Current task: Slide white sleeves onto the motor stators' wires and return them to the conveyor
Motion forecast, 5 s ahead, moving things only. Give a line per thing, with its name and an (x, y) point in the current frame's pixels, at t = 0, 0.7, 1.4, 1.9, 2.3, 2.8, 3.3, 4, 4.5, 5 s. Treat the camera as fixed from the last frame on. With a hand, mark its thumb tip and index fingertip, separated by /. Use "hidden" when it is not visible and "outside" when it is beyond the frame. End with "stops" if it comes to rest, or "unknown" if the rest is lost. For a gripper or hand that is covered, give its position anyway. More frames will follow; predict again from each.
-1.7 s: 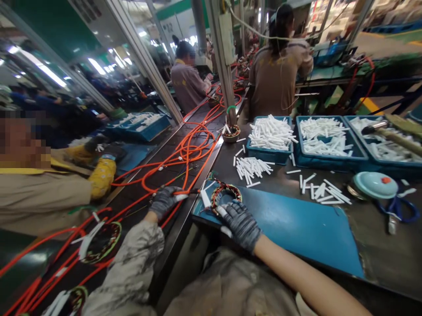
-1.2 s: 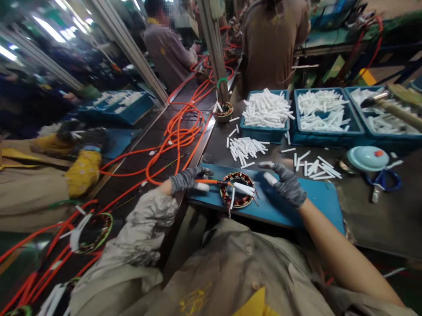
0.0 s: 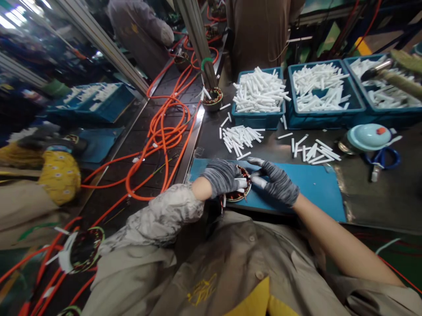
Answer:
copper-wound stator with orange cable: (237, 184) (237, 184) (235, 184) (236, 182) (231, 173) (228, 173) (229, 172) (227, 172) (230, 176) (230, 175)
white sleeve: hidden hidden hidden hidden (299, 149) (266, 179) (243, 178) (234, 179) (244, 186) (242, 184)
left hand: (247, 184)/(236, 183) (242, 185)/(246, 173) (236, 184)/(244, 176) (222, 211)/(237, 170) (244, 191)/(236, 166) (245, 185)/(239, 170) (238, 179)/(238, 169) (237, 187)/(234, 173) (242, 192)/(236, 175) (242, 190)/(236, 176)
right hand: (249, 178)/(244, 162) (250, 193)/(245, 183) (237, 183)/(236, 183) (290, 158)/(289, 152) (290, 159)/(294, 154) (274, 180)/(271, 177) (250, 178)/(251, 173) (239, 174)/(243, 173) (257, 190)/(252, 182) (246, 178)/(243, 200)

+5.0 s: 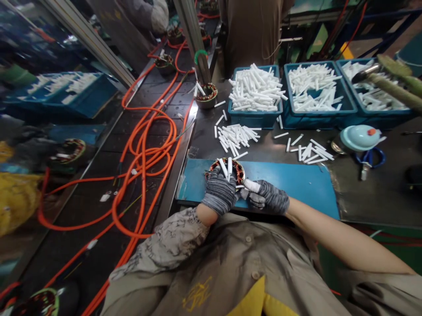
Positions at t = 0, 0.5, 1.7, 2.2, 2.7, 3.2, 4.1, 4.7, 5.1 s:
copper-wound stator with orange cable: (228, 176) (226, 175) (67, 244) (94, 233) (50, 256) (50, 256) hidden hidden hidden
left hand: (238, 192)/(233, 177) (236, 189)/(231, 176) (106, 218)/(82, 226) (117, 232)/(101, 234) (116, 204)/(98, 189) (177, 151)/(170, 144) (200, 150)/(205, 144) stops
right hand: (244, 180)/(241, 202) (239, 180)/(244, 205) (270, 189)/(266, 186) (270, 191)/(266, 186) (268, 191)/(263, 186) (266, 191)/(259, 187) (262, 190)/(257, 185) stops

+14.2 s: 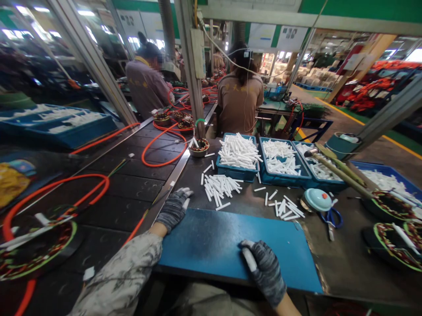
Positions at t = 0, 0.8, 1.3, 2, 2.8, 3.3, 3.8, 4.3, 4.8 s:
left hand: (186, 198)/(192, 193) (187, 197)/(190, 191) (187, 196)/(191, 191) (187, 197)/(191, 191) (187, 196)/(191, 190) (186, 197)/(190, 190) (187, 196)/(190, 190) (187, 196)/(190, 190) (171, 190)/(169, 182)

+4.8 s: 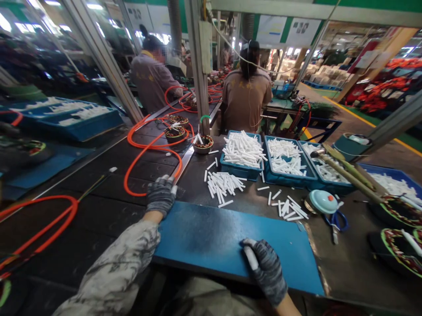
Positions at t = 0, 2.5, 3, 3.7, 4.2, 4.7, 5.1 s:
copper-wound stator with orange cable: (175, 134) (130, 170) (135, 170) (230, 242) (231, 246) stops
left hand: (174, 187)/(173, 179) (150, 176)/(131, 177) (152, 168)/(151, 165) (203, 251)/(217, 236) (240, 242)/(234, 235) unknown

